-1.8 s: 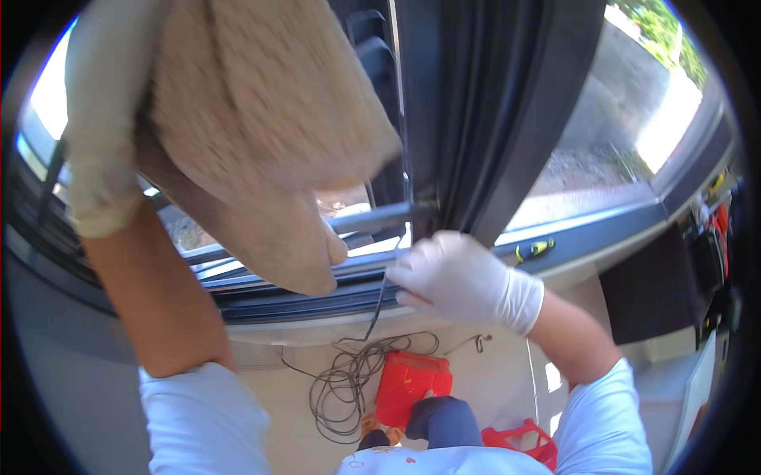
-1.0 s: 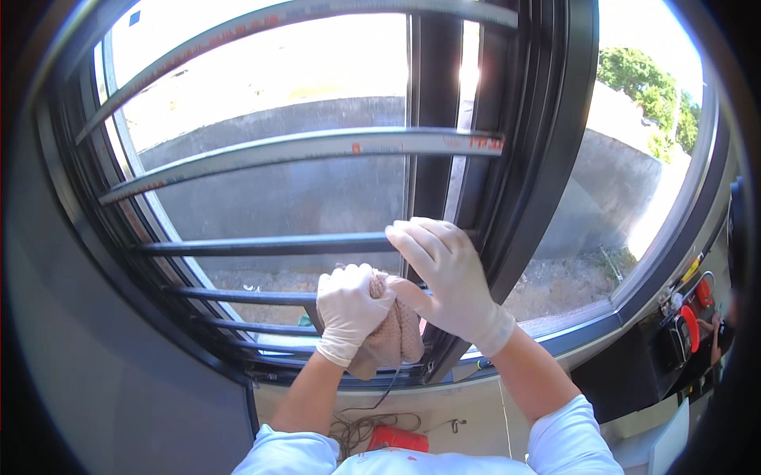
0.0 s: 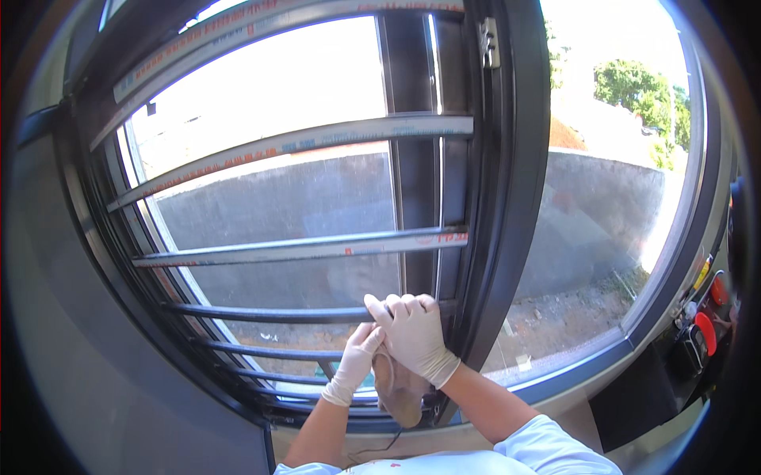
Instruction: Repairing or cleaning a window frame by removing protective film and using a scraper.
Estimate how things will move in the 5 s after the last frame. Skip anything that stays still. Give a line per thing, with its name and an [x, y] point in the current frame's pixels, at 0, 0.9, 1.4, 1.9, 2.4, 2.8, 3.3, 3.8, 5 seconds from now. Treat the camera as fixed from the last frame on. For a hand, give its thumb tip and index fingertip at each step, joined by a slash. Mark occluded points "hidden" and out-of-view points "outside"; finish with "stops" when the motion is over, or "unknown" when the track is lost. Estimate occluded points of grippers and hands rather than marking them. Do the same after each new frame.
left hand: [381, 329]/[386, 324] [392, 326]/[385, 334] [392, 338]/[384, 330] [370, 342]/[362, 335] [193, 204]/[187, 189] [416, 34]/[427, 2] [452, 21]/outside [448, 8]/outside [451, 162]/[463, 126]
right hand: [380, 327]/[369, 298] [392, 331]/[383, 300] [392, 329]/[385, 300] [394, 321]/[385, 298] [388, 322]/[379, 304] stops

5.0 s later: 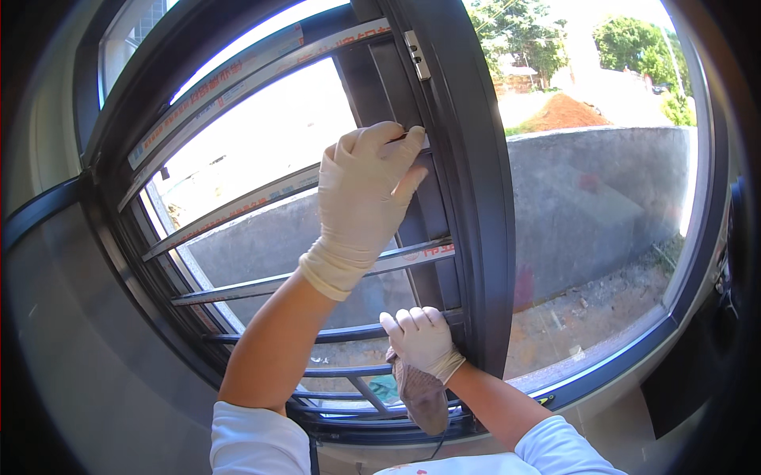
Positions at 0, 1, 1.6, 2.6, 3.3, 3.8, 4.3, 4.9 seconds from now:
left hand: [417, 176]/[418, 141] [413, 144]/[408, 137] [409, 144]/[410, 136] [424, 157]/[423, 138] [412, 153]/[412, 150] [414, 153]/[406, 141] [426, 158]/[407, 137] [403, 148]/[391, 146]

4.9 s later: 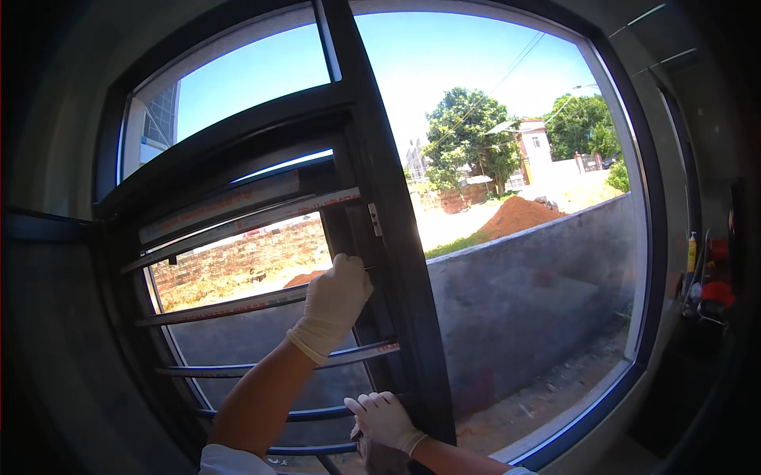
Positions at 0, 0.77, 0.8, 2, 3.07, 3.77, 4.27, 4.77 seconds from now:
printed protective film strip: [244, 305] [258, 322] [250, 326] outside hidden hidden outside hidden
left hand: [364, 276]/[355, 274] [209, 397]/[202, 396] [205, 414]/[198, 414] unknown
right hand: [359, 416]/[348, 401] [371, 413]/[360, 397] [370, 414]/[358, 398] [372, 407]/[367, 391] [366, 408]/[355, 392] unknown

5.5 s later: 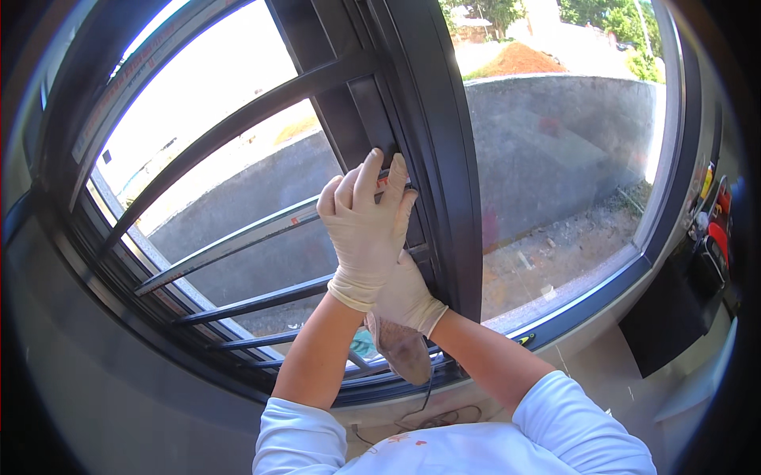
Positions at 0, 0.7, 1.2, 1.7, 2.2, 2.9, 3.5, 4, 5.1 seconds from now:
left hand: [409, 196]/[397, 163] [395, 196]/[403, 172] [397, 182]/[398, 169] [387, 182]/[390, 185] [398, 198]/[398, 175] [394, 194]/[397, 187] [398, 201]/[389, 191] [399, 184]/[395, 157] [399, 191]/[400, 170]
right hand: [358, 281]/[352, 258] [359, 291]/[360, 281] [358, 288]/[362, 280] [358, 285]/[349, 267] [359, 282]/[352, 270] [359, 284]/[353, 270] [362, 285]/[361, 272] [378, 265]/[366, 244] [360, 276]/[357, 247]

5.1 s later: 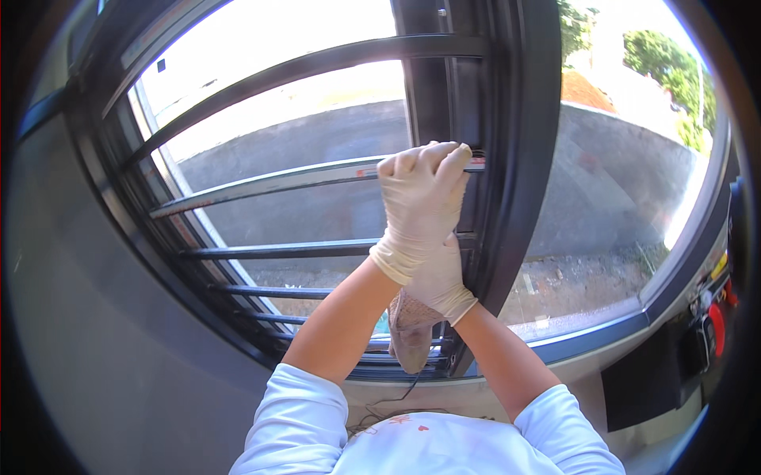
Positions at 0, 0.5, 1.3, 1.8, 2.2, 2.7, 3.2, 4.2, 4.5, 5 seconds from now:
printed protective film strip: [303, 177] [303, 177] [303, 177] [303, 177] [303, 177] [303, 177] [319, 191] [125, 400] [204, 442] [379, 390]
left hand: [460, 177]/[470, 157] [454, 179]/[467, 163] [455, 169]/[459, 169] [446, 170]/[454, 165] [453, 171]/[462, 141] [455, 178]/[462, 170] [231, 262]/[240, 270] unknown
right hand: [392, 251]/[396, 222] [388, 260]/[393, 250] [388, 260]/[387, 244] [387, 258]/[383, 236] [387, 257]/[380, 235] [386, 258]/[382, 236] [396, 257]/[389, 232] [410, 241]/[402, 221] [403, 245]/[403, 219] [390, 394]/[384, 371]

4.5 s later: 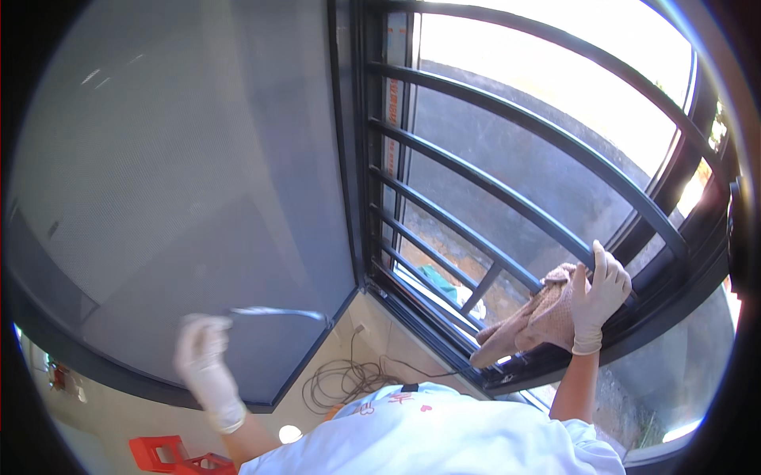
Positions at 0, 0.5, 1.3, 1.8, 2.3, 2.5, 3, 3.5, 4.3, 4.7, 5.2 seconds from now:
printed protective film strip: [274, 312] [482, 366] [542, 442] [512, 473] [540, 462] [556, 464] [552, 453] [557, 455] [549, 451] [552, 455] [546, 450]
left hand: [215, 327]/[218, 332] [470, 362]/[471, 356] [530, 366]/[535, 361] [511, 367]/[517, 363] [535, 443]/[547, 439] [545, 460]/[554, 456] [548, 450]/[549, 447] [541, 458]/[548, 455] [537, 453]/[536, 448] [534, 453]/[545, 448] [534, 449]/[552, 439]
right hand: [583, 263]/[599, 242] [493, 377]/[507, 355] [534, 452]/[536, 449] outside [544, 471]/[543, 469] [550, 470]/[556, 462] [552, 474]/[566, 467] [546, 461]/[554, 458] [538, 459]/[546, 458] [545, 458]/[562, 449] [542, 460]/[549, 460]

